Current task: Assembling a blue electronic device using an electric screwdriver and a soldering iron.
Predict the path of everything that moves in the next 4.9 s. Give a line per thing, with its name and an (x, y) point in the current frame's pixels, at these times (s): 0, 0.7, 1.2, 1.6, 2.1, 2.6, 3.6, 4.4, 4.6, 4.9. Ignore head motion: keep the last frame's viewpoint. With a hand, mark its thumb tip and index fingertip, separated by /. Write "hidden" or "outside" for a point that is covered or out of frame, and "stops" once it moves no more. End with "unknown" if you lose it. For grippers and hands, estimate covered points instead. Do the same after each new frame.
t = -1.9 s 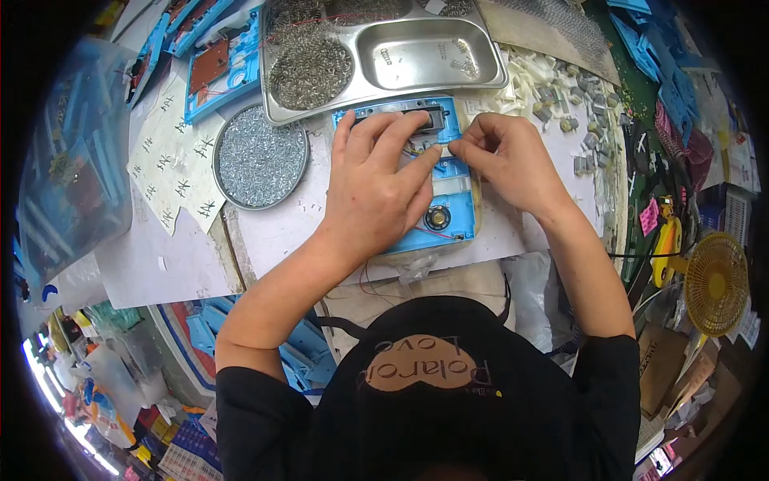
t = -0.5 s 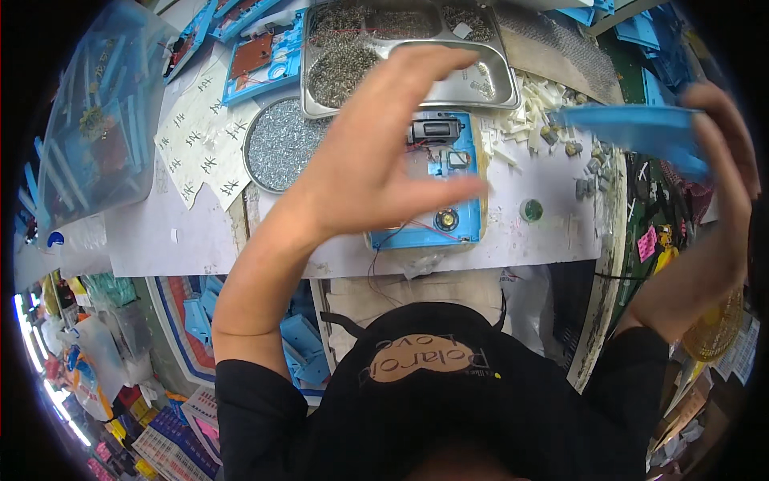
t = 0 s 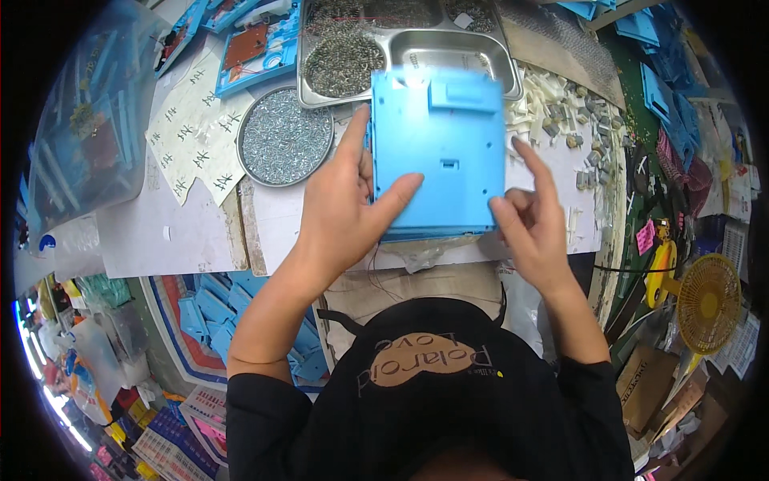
blue plastic back cover: (437, 150) (420, 167) stops
left hand: (411, 174)/(373, 116) (391, 207)/(359, 157) (278, 156)/(271, 155) (282, 144)/(270, 149) (312, 167)/(301, 179) (356, 141)/(339, 152) (373, 127)/(353, 136) (358, 126)/(335, 145) (351, 131)/(335, 142) (464, 93)/(444, 89)
right hand: (491, 197)/(510, 141) (465, 217)/(457, 160) (439, 155)/(425, 137) (303, 119)/(305, 118) (474, 97)/(474, 92) (469, 109)/(465, 98) (499, 140)/(475, 90) (511, 116)/(494, 93) (499, 102)/(482, 82) (521, 89)/(505, 68)

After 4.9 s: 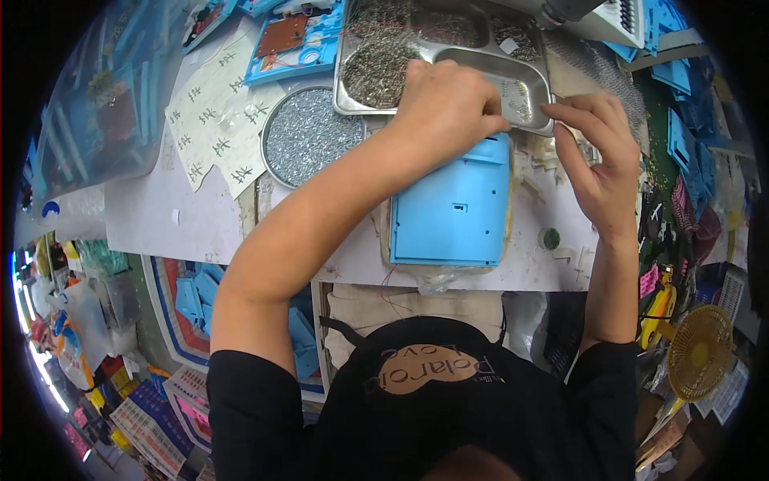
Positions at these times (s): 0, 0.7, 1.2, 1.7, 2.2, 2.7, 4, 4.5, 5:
dark gray electric screwdriver: (571, 10) (571, 10) (571, 10) (571, 10) hidden hidden hidden (585, 252) (606, 230)
left hand: (501, 123)/(482, 115) (411, 70)/(400, 57) (313, 151)/(306, 147) (307, 149)/(300, 158) (426, 220)/(424, 219) (392, 226)/(390, 224) (448, 246)/(454, 240) (442, 239)/(442, 231) (326, 138)/(318, 138)
right hand: (561, 132)/(550, 109) (548, 107)/(539, 88) (317, 120)/(320, 115) (428, 106)/(433, 100) (515, 187)/(514, 190) (492, 196)/(500, 186) unknown

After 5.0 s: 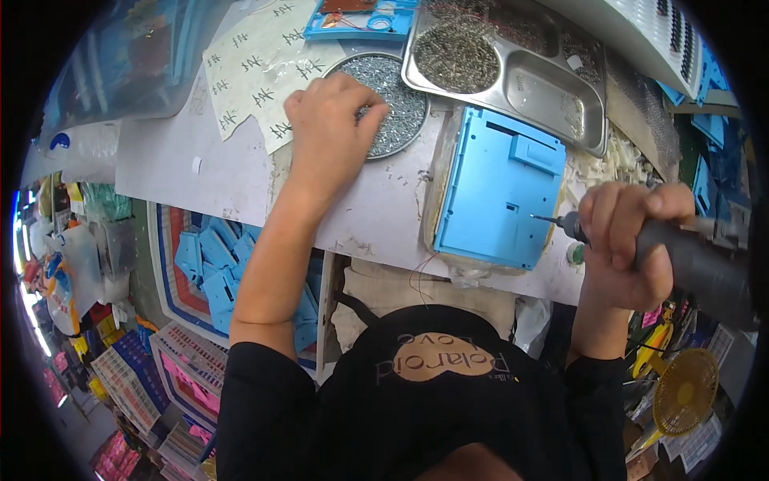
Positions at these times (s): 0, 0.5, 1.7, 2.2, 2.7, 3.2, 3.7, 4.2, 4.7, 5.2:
dark gray electric screwdriver: (685, 259) (654, 336) (628, 332) (664, 275) (676, 145) (684, 248) (693, 213) (627, 87) (628, 111) (671, 211)
left hand: (382, 109)/(372, 107) (393, 109)/(376, 106) (502, 219)/(498, 210) (494, 218)/(491, 216) (494, 221)/(492, 218) (489, 213)/(498, 203) (471, 198)/(474, 182) (471, 207)/(471, 204) (475, 203)/(472, 204) (463, 198)/(463, 186)
right hand: (654, 282)/(648, 197) (614, 338)/(624, 285) (554, 283)/(576, 272) (590, 228)/(604, 221) (616, 125)/(615, 119) (656, 291)/(647, 210) (660, 208)/(636, 146) (504, 61)/(508, 63) (484, 104)/(498, 97) (616, 226)/(575, 154)

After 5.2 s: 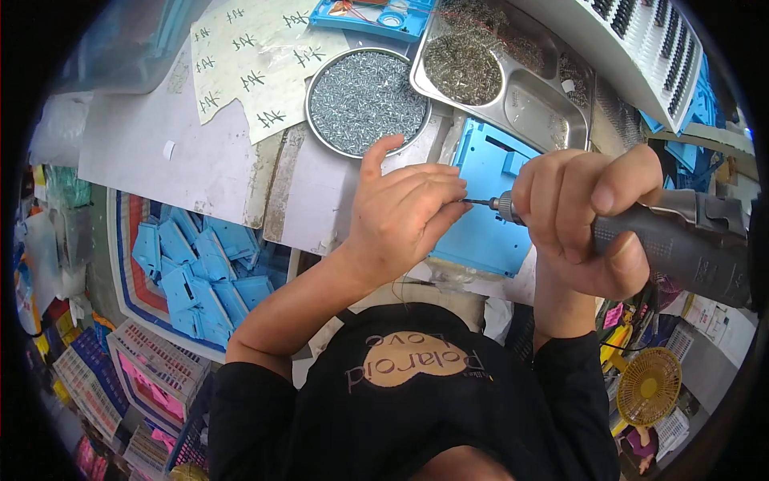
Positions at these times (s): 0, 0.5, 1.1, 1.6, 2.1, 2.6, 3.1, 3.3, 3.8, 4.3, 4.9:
blue device housing with circuit board: hidden hidden hidden hidden hidden hidden hidden hidden hidden (502, 217) (141, 246)
blue plastic back cover: (489, 198) (489, 198) (489, 198) (489, 198) (489, 198) (489, 198) (489, 198) (489, 198) (489, 198) (510, 207) (141, 242)
dark gray electric screwdriver: (661, 243) (627, 263) (574, 284) (608, 329) (569, 351) (670, 320) (663, 255) (672, 264) (667, 297) (699, 329) (716, 217)
left hand: (457, 206)/(461, 195) (378, 121)/(368, 111) (406, 156)/(390, 149) (436, 241)/(437, 233) (430, 249)/(463, 228) (462, 234)/(494, 215) (476, 226)/(505, 206) (476, 226)/(504, 206) (476, 226)/(501, 206) (500, 182)/(521, 151) (141, 218)/(123, 225)
right hand: (633, 260)/(607, 198) (570, 265)/(554, 209) (449, 257)/(475, 227) (561, 338)/(549, 260) (462, 325)/(481, 287) (640, 310)/(644, 253) (612, 229)/(612, 208) (622, 230)/(621, 204) (622, 262)/(619, 230) (680, 317)/(687, 270) (680, 193)/(680, 159)

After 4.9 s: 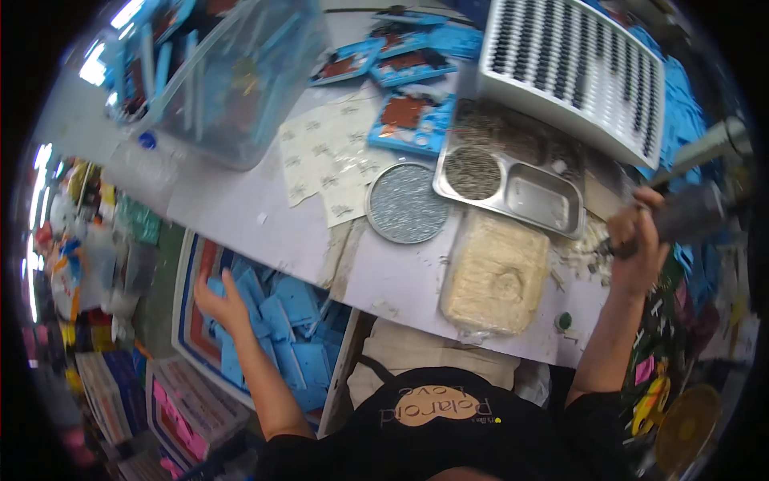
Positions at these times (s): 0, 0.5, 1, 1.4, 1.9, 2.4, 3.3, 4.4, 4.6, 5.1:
dark gray electric screwdriver: (682, 216) (646, 150) (646, 150) (646, 150) (646, 150) hidden hidden hidden hidden hidden
blue device housing with brown circuit board and wires: hidden hidden (300, 42) (492, 270) (497, 271) stops
small round black speaker: hidden hidden hidden hidden hidden hidden hidden hidden (513, 300) (495, 314)
left hand: (223, 273)/(205, 274) (332, 64)/(321, 61) (277, 94)/(278, 83) (428, 319)/(433, 311) (450, 321)/(455, 310) (480, 352)/(502, 335) (449, 327)/(459, 314) (442, 323)/(450, 313) stops
right hand: (642, 215)/(639, 186) (613, 236)/(654, 212) (531, 240)/(507, 238) (545, 249)/(502, 251) (527, 270)/(534, 251) (497, 382)/(487, 362) (457, 330)/(466, 305) (668, 161)/(666, 151) (522, 305)/(520, 296) (505, 322)/(508, 303)

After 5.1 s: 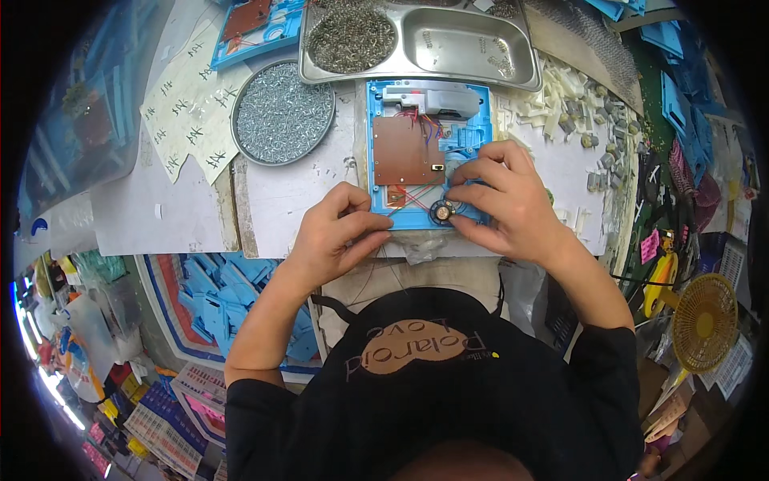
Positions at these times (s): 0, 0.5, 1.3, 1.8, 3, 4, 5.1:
small round black speaker: (442, 213) (448, 203) (455, 202) stops
white plastic plunger with stem: hidden hidden (554, 141) (584, 192) (544, 231) (465, 173) (460, 167)
left hand: (382, 240)/(385, 224) (381, 240)/(384, 225) (423, 75)/(430, 68) (430, 87)/(431, 78) (475, 158)/(462, 151) (442, 151)/(438, 144) (433, 154)/(428, 147)
right hand: (462, 219)/(457, 194) (466, 216)/(458, 202) (560, 159)/(563, 143) (582, 209)/(582, 187) (540, 248)/(550, 215) (493, 191)/(489, 173) (490, 194)/(486, 170)

